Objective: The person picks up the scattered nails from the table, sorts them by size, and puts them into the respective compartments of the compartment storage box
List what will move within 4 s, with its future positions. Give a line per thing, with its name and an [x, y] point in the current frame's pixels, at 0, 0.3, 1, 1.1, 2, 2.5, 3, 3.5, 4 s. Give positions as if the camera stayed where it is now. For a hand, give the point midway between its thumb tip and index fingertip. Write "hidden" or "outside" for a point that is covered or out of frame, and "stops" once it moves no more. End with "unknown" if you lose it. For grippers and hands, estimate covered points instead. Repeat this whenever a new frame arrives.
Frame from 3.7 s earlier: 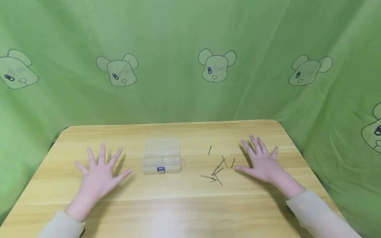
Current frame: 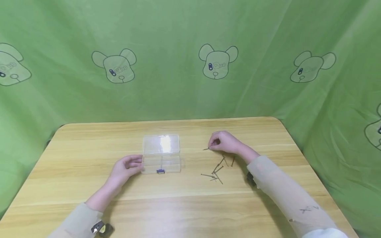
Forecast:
dark metal nail: [208, 149] [203, 146] [183, 144] [179, 145] [154, 158] [152, 159] hidden hidden hidden
right hand: [218, 147] [214, 146] [196, 144] [192, 145] [167, 157] [166, 158] [167, 156] [184, 145] [203, 149]

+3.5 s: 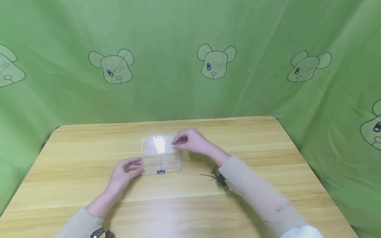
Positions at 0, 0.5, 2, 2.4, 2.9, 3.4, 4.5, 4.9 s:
dark metal nail: [206, 175] [206, 175] [205, 175] [201, 169] [186, 156] [171, 152] [154, 157] [153, 157]
right hand: [183, 146] [202, 149] [214, 174] [209, 168] [194, 157] [180, 152] [163, 156] [161, 156]

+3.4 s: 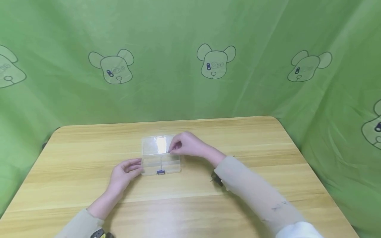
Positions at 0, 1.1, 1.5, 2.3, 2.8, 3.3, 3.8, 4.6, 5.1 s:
dark metal nail: [171, 152] [154, 157] stops
right hand: [180, 152] [163, 156] [161, 156] [168, 152] [185, 143] [204, 141] [222, 144] [238, 155] [242, 158]

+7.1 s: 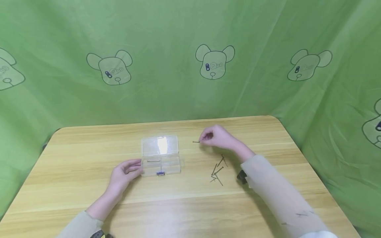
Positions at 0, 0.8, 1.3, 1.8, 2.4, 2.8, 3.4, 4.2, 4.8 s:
dark metal nail: [197, 141] [167, 147] [154, 155] [150, 161] stops
right hand: [209, 142] [180, 147] [167, 154] [163, 159] [162, 159] [168, 155] [191, 145] [222, 143] [230, 150]

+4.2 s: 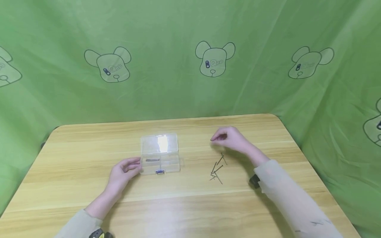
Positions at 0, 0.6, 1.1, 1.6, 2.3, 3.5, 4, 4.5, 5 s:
silver metal nail: [224, 159] [224, 159] [225, 159] [224, 159] [225, 157] [180, 148] [161, 148] [150, 154] [151, 158]
right hand: [221, 141] [230, 149] [229, 152] [229, 154] [228, 151] [184, 141] [166, 143] [155, 149] [156, 154]

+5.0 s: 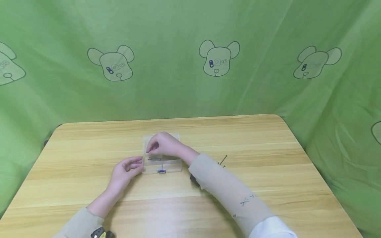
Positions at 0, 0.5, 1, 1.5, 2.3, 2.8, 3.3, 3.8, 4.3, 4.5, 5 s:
dark metal nail: [223, 160] [223, 160] [223, 160] [223, 160] [223, 160] [223, 160] [223, 161] [221, 160] [219, 155] [213, 151] [189, 148]
right hand: [158, 153] [165, 149] [178, 143] [196, 140] [227, 149] [233, 155] [233, 157] [233, 158] [231, 154] [225, 151] [203, 147]

